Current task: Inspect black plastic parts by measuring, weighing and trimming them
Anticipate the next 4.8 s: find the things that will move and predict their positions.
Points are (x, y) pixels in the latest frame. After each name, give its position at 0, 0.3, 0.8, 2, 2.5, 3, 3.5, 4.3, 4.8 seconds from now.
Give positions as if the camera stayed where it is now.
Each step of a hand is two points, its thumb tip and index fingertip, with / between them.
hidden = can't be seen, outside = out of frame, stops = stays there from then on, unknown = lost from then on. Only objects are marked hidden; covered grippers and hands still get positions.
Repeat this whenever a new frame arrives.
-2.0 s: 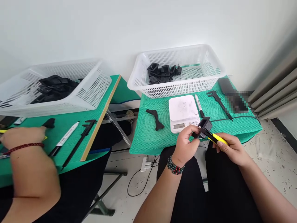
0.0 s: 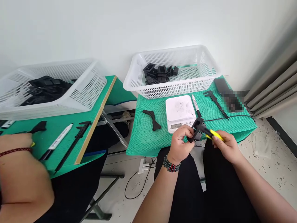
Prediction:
black plastic housing part: (198, 129) (200, 130) (198, 129) (199, 133) (200, 172) outside outside (162, 220) (159, 212)
yellow and black utility knife: (213, 134) (222, 127) (217, 130) (214, 136) (234, 139) (262, 144) (295, 146) outside (266, 154)
left hand: (192, 142)/(189, 142) (192, 142)/(192, 140) (190, 142)/(189, 138) (198, 136)/(199, 133) (199, 182)/(198, 171) outside outside (151, 222)/(152, 197) (161, 222)/(145, 191)
right hand: (212, 136)/(212, 142) (223, 127)/(219, 134) (216, 132)/(216, 140) (213, 140)/(213, 143) (234, 139)/(227, 137) (263, 144)/(253, 146) outside/(287, 150) outside/(288, 158) (269, 153)/(259, 153)

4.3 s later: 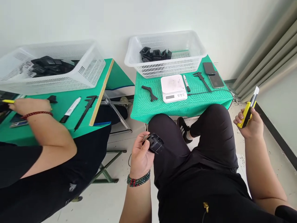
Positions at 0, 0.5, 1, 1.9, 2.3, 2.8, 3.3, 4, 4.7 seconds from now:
black plastic housing part: (155, 144) (153, 138) (158, 134) (155, 122) (158, 118) (161, 120) (162, 118) (164, 119) (169, 116)
yellow and black utility knife: (248, 110) (230, 111) (229, 113) (227, 80) (229, 81) (225, 81) stops
left hand: (148, 140)/(148, 134) (154, 141)/(143, 128) (157, 135)/(151, 127) (152, 122)/(148, 117) (153, 117)/(151, 113) (156, 116)/(156, 116) (157, 114)/(157, 114) (159, 114)/(160, 115) (165, 113)/(165, 113)
right hand: (251, 107)/(242, 111) (231, 109)/(226, 113) (230, 113)/(225, 117) (221, 85)/(220, 85) (222, 85)/(224, 86) (219, 87)/(219, 85) stops

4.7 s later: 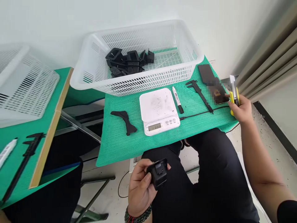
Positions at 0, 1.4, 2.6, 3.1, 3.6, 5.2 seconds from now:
black plastic housing part: (158, 173) (154, 185) (167, 165) (172, 159) (176, 156) hidden
yellow and black utility knife: (234, 95) (229, 100) (211, 141) (192, 160) (191, 148) (190, 155)
left hand: (150, 172)/(152, 164) (142, 180)/(147, 177) (158, 172)/(157, 164) (169, 168)/(164, 162) (168, 168)/(161, 161) unknown
right hand: (228, 102)/(226, 96) (223, 107)/(222, 101) (205, 151)/(207, 150) (195, 167)/(200, 166) (191, 157)/(198, 155) (193, 159)/(196, 160)

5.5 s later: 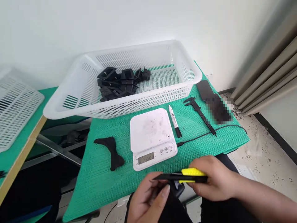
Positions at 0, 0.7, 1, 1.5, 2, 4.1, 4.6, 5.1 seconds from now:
black plastic housing part: hidden (147, 124) (149, 123) (148, 129) (143, 129) hidden (143, 132) (149, 135)
yellow and black utility knife: (185, 177) (156, 121) (157, 119) (157, 124) (157, 124) hidden (162, 124) (169, 129)
right hand: (188, 184)/(192, 184) (165, 129)/(167, 126) (165, 129)/(168, 126) (165, 133)/(168, 129) (196, 91)/(195, 95) (220, 126)/(217, 116) (223, 122)/(230, 110) (191, 140)/(191, 115)

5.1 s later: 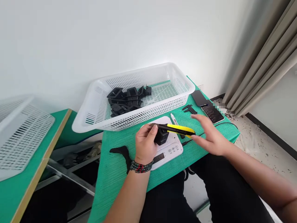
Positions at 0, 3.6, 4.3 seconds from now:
black plastic housing part: (161, 136) (144, 141) (148, 140)
yellow and black utility knife: (175, 129) (166, 121) (167, 118)
left hand: (157, 126)/(157, 128) (145, 127)/(145, 122) (148, 127)/(148, 126)
right hand: (193, 135)/(190, 116) (172, 124)/(167, 124) (174, 120)/(174, 122)

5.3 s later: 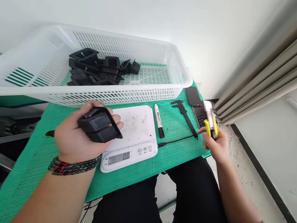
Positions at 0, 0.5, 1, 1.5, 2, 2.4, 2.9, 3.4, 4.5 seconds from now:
black plastic housing part: (100, 125) (108, 121) (101, 117) (108, 120) (109, 121) (111, 121) (114, 127) (107, 217) outside
yellow and black utility knife: (211, 121) (219, 126) (214, 124) (218, 123) (215, 126) (218, 125) (219, 122) (210, 171) outside
left hand: (90, 102)/(97, 107) (96, 102)/(102, 104) (82, 99)/(90, 104) (89, 99)/(98, 104) (94, 100)/(101, 105) (96, 101)/(103, 106) (97, 106)/(100, 113) (99, 185)/(100, 182) outside
right hand: (201, 132)/(200, 132) (212, 136)/(209, 127) (209, 132)/(207, 124) (212, 131)/(212, 124) (209, 132)/(209, 126) (210, 133)/(212, 128) (211, 133)/(212, 129) (204, 185)/(202, 178) outside

